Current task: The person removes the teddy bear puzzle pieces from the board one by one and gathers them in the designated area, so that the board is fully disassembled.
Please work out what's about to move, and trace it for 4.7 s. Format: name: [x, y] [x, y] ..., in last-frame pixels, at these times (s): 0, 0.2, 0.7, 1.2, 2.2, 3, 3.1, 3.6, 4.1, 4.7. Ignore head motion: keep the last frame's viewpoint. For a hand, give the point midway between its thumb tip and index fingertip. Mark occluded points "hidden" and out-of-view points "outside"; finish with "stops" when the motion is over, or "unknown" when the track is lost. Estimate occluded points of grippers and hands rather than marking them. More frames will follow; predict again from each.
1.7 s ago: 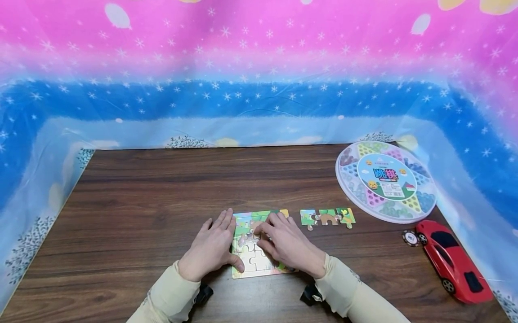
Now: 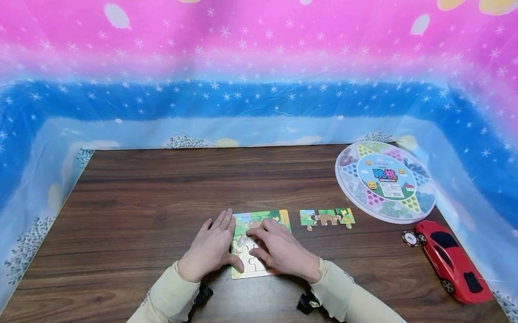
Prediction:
puzzle piece with brown bear paw and green edge: [245, 243] [245, 243] [245, 243] [245, 242] [246, 242] [245, 242] [246, 242] [258, 240] [308, 233] [313, 236]
right hand: [244, 238] [244, 238] [244, 239] [244, 239] [243, 239] [244, 241] [243, 240] [258, 235] [304, 226] [308, 230]

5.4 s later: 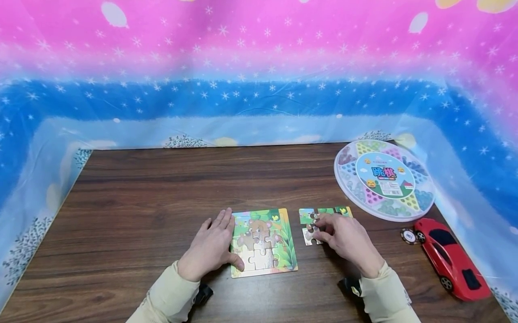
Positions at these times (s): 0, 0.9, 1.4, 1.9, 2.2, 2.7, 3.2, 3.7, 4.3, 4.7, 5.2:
right hand: [306, 229] [306, 230] [306, 230] [306, 231] [306, 232] [297, 228] [266, 233] [258, 234] stops

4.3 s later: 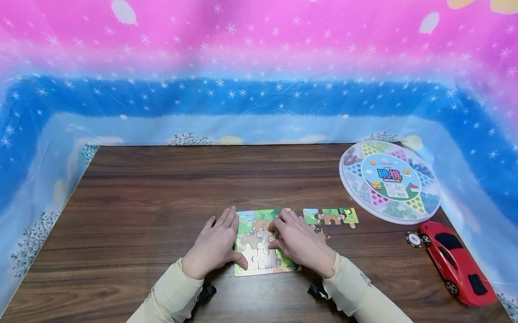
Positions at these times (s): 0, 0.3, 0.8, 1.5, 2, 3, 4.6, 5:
brown bear body puzzle piece: [264, 240] [264, 240] [264, 240] [265, 239] [265, 238] [264, 237] [339, 237] [337, 237]
right hand: [264, 234] [263, 234] [263, 234] [263, 234] [264, 233] [260, 235] [333, 226] [331, 228]

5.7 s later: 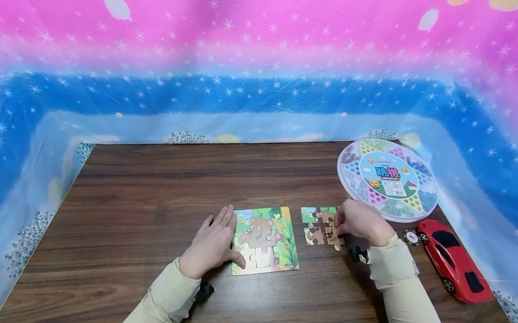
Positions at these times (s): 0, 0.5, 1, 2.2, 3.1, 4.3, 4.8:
puzzle piece with brown paw and green leaves: [279, 238] [279, 238] [279, 238] [279, 238] [279, 237] [279, 243] [290, 231]
right hand: [328, 227] [322, 219] [287, 221] [278, 235] [278, 234] [278, 240] [289, 228]

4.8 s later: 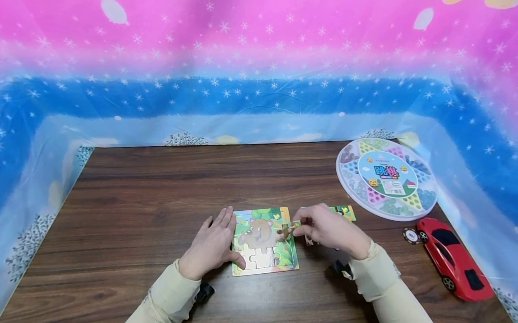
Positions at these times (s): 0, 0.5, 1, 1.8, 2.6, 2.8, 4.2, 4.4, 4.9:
puzzle piece with brown paw and green leaves: [289, 231] [354, 222] [358, 234] stops
right hand: [288, 228] [339, 215] [349, 226] [349, 227] [297, 224] [262, 238] [242, 250] stops

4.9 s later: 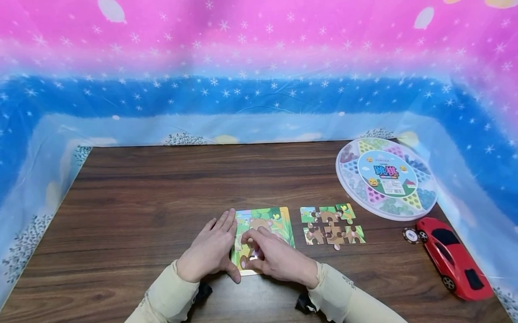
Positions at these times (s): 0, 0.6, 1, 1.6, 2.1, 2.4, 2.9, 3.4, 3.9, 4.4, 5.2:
yellow-green corner puzzle piece: [246, 257] [246, 258] [246, 257] [246, 258] [294, 248] [323, 257] [320, 262] [319, 263] stops
right hand: [239, 249] [240, 252] [241, 254] [240, 251] [287, 238] [314, 242] [312, 244] [309, 250] stops

